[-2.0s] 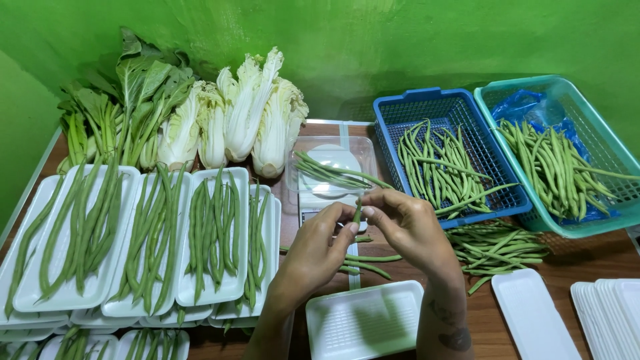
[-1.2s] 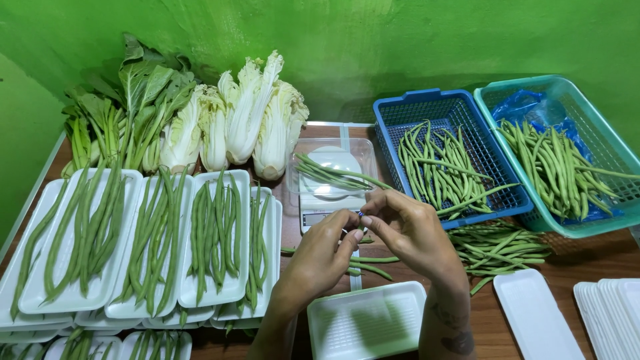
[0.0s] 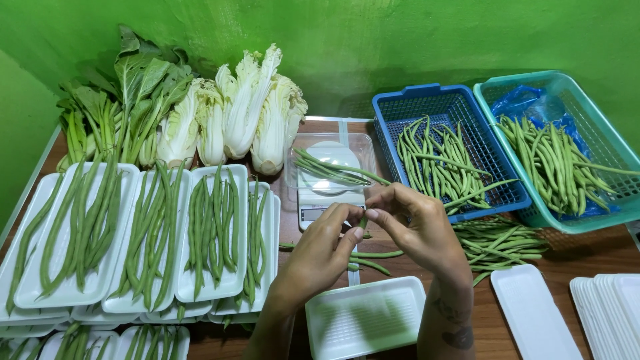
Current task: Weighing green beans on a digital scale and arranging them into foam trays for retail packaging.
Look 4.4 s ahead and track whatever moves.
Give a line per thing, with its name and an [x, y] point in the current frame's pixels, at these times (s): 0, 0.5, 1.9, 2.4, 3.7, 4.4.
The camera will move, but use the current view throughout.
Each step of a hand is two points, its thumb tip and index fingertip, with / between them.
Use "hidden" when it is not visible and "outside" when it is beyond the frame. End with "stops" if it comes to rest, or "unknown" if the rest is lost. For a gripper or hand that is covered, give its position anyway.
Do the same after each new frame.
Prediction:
left hand: [361, 228]/[366, 218] [354, 229]/[366, 218] [360, 234]/[369, 234] [365, 237]/[365, 227] [361, 236]/[364, 224] [355, 237]/[363, 232]
right hand: [367, 214]/[367, 208] [365, 223]/[363, 201] [379, 201]/[371, 203] [367, 204]/[369, 209] [369, 206]/[371, 208] [366, 222]/[370, 211]

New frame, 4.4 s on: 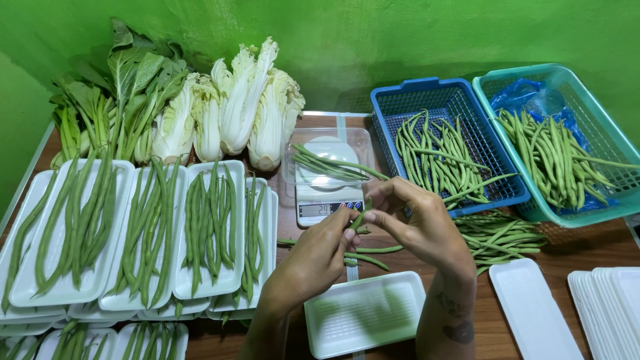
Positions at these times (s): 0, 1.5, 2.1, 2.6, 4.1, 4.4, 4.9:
left hand: [353, 232]/[361, 228] [351, 230]/[358, 230] [357, 231]/[359, 221] [348, 230]/[359, 226] [350, 224]/[356, 235] [356, 227]/[353, 240] [358, 231]/[359, 232]
right hand: [364, 217]/[369, 206] [368, 206]/[366, 207] [363, 215]/[368, 213] [371, 209]/[362, 200] [360, 221]/[363, 214] [368, 200]/[370, 217] [365, 211]/[366, 210]

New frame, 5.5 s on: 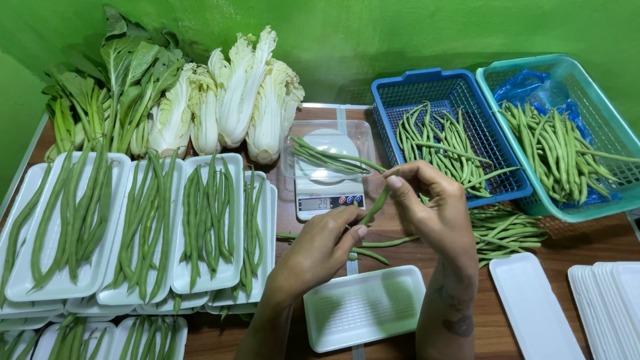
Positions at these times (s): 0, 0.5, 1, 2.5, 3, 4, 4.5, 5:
green bean: [370, 214] [373, 198] [394, 178] [343, 157] [336, 158] stops
curved green bean: hidden hidden hidden [336, 237] [331, 242] [353, 235] stops
left hand: [363, 228]/[368, 221] [366, 216]/[371, 217] [366, 225]/[369, 217] [295, 178]/[290, 173] [314, 186]/[316, 181] [337, 190]/[353, 190] [339, 197]/[351, 190] [329, 186]/[340, 187]
right hand: [391, 181]/[384, 181] [367, 208]/[370, 211] [385, 189]/[382, 181] [356, 159]/[348, 158] [344, 240]/[336, 235] [348, 231]/[348, 236] [353, 229]/[352, 236] [354, 231]/[356, 239]

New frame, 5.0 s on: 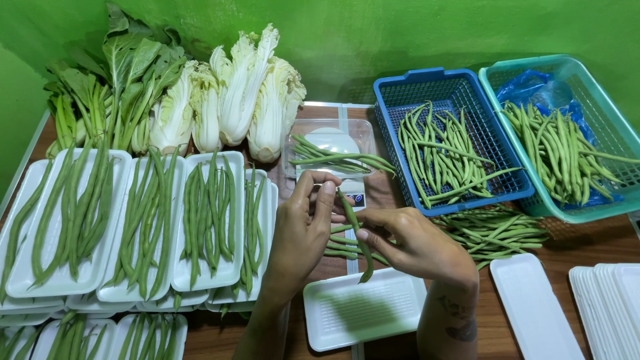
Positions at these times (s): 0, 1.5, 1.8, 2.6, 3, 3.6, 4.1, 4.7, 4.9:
curved green bean: [359, 235] [390, 188] [367, 194] [346, 160] [346, 160] hidden hidden hidden hidden
long green bean: [339, 228] [339, 228] [339, 228] [339, 228] [332, 226] [328, 202] [309, 237] [322, 215] [319, 220]
left hand: [331, 185]/[341, 186] [365, 224]/[371, 222] [337, 192]/[339, 188] [315, 184]/[313, 166] [317, 186]/[317, 169] [298, 175]/[284, 141] [330, 186]/[343, 175] [356, 215]/[363, 211] [357, 218]/[365, 218]
right hand: [355, 230]/[357, 238] [397, 185]/[391, 176] [389, 204]/[386, 186] [353, 228]/[349, 221] [369, 226]/[360, 220] [394, 221]/[389, 219] [361, 224]/[350, 215] [360, 208]/[359, 204] [363, 204]/[356, 201]

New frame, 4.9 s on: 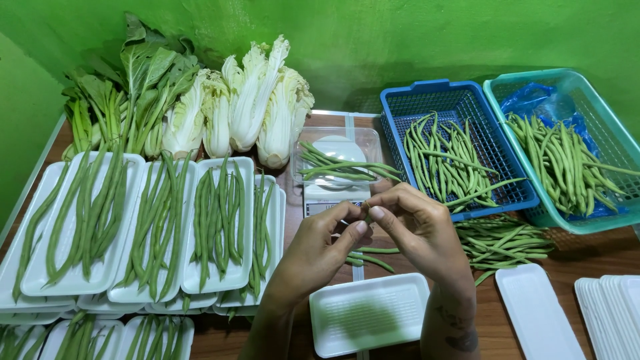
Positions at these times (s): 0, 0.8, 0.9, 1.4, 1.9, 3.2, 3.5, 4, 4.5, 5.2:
long green bean: [364, 215] [360, 247] [350, 265] [348, 267] [348, 270] [358, 245] [350, 254] [360, 242] [351, 255] [400, 204]
left hand: [367, 223]/[374, 224] [366, 233]/[365, 242] [365, 234]/[365, 240] [364, 228]/[357, 245] [368, 227]/[364, 245] [372, 241]/[365, 240] [372, 224]/[372, 237] [370, 235]/[377, 233] [372, 225]/[377, 237] [365, 240]/[368, 244]
right hand: [372, 210]/[366, 208] [374, 214]/[368, 212] [376, 211]/[365, 208] [372, 216]/[365, 214] [376, 214]/[363, 207] [373, 209]/[373, 217] [372, 216]/[366, 218] [383, 202]/[375, 198] [376, 218]/[371, 208] [451, 174]/[453, 166]

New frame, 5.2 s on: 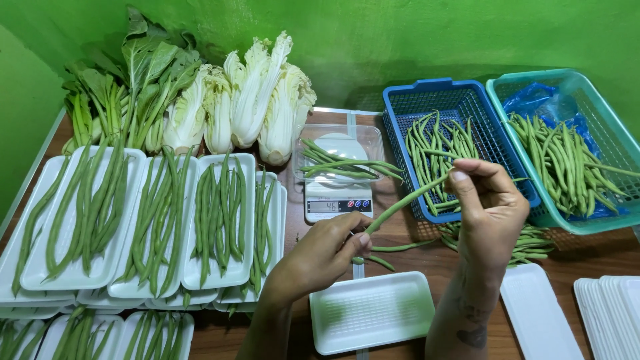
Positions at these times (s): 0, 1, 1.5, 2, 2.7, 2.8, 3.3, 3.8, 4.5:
long green bean: [405, 201] [386, 202] [383, 204] [356, 162] [352, 162] [352, 162] [350, 149] stops
slender green bean: [386, 249] [386, 249] [386, 249] [386, 249] [386, 249] [386, 249] [386, 249] [383, 249] [372, 218]
left hand: [367, 238]/[370, 242] [348, 218]/[353, 206] [344, 217]/[350, 205] [308, 180]/[305, 159] [318, 189]/[319, 170] [320, 189]/[321, 170] [323, 192]/[321, 174] [327, 197]/[325, 176] [339, 202]/[340, 182]
right hand: [454, 172]/[456, 164] [415, 206]/[405, 198] [412, 208]/[405, 201] [380, 166]/[381, 159] [360, 243]/[358, 240] [360, 236]/[354, 231] [359, 170]/[356, 159] [362, 253]/[356, 238] [379, 213]/[368, 204]

